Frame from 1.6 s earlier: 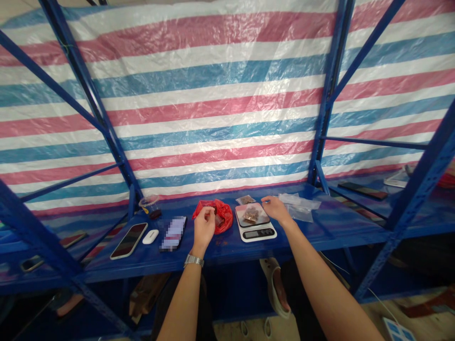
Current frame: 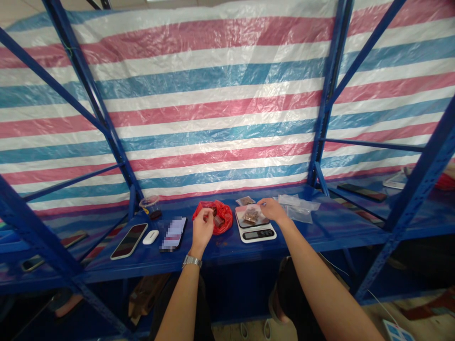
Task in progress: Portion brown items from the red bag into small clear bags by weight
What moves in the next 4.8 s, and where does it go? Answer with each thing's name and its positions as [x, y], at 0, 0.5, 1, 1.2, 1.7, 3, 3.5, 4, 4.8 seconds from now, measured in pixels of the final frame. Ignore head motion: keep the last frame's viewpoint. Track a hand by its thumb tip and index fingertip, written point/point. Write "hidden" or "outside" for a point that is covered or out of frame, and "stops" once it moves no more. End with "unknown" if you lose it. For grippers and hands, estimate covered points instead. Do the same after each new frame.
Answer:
small clear bag of brown items: [251, 216] [251, 215] [252, 216] [251, 216] [236, 212] [249, 215] stops
left hand: [212, 212]/[214, 212] [212, 212]/[215, 212] [210, 212]/[212, 213] [211, 212]/[213, 213] [230, 213]/[230, 208] [225, 208]/[228, 206] [225, 208]/[230, 207] [221, 209]/[226, 209] [227, 210]/[233, 210]
right hand: [261, 208]/[257, 206] [262, 208]/[257, 207] [259, 207]/[255, 208] [258, 208]/[255, 208] [241, 200]/[240, 202] [262, 202]/[259, 198] [262, 207]/[258, 206] [260, 204]/[257, 205] [255, 208]/[253, 209]

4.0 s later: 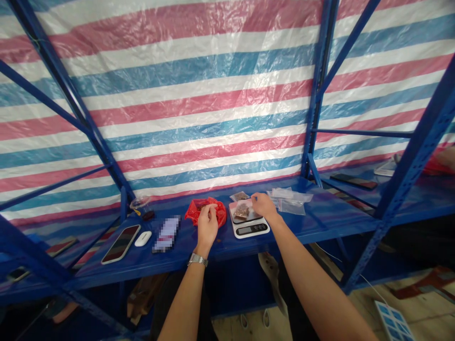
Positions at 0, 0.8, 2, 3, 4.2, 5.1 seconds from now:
small clear bag of brown items: [242, 210] [241, 212] [211, 209] [211, 209] [221, 211] [219, 212]
right hand: [254, 200]/[250, 200] [248, 203]/[247, 205] [214, 206]/[205, 201] [213, 206]/[206, 202] [222, 202]/[222, 206] [219, 202]/[219, 205]

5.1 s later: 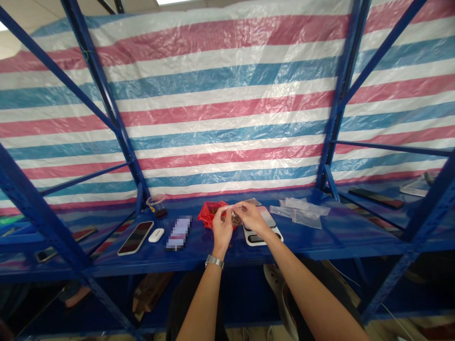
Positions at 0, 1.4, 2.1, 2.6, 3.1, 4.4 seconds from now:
small clear bag of brown items: [234, 216] [250, 202] stops
small empty clear bag: hidden [278, 208] [236, 210] [222, 211] [203, 219] hidden
left hand: [232, 207]/[233, 209] [219, 206]/[220, 206] [243, 211]/[241, 207] [221, 206]/[222, 206] [209, 215]/[208, 219] unknown
right hand: [234, 206]/[233, 209] [281, 212]/[274, 205] [237, 213]/[233, 206] [231, 209]/[227, 209] [221, 222]/[223, 219] [228, 216]/[224, 213]

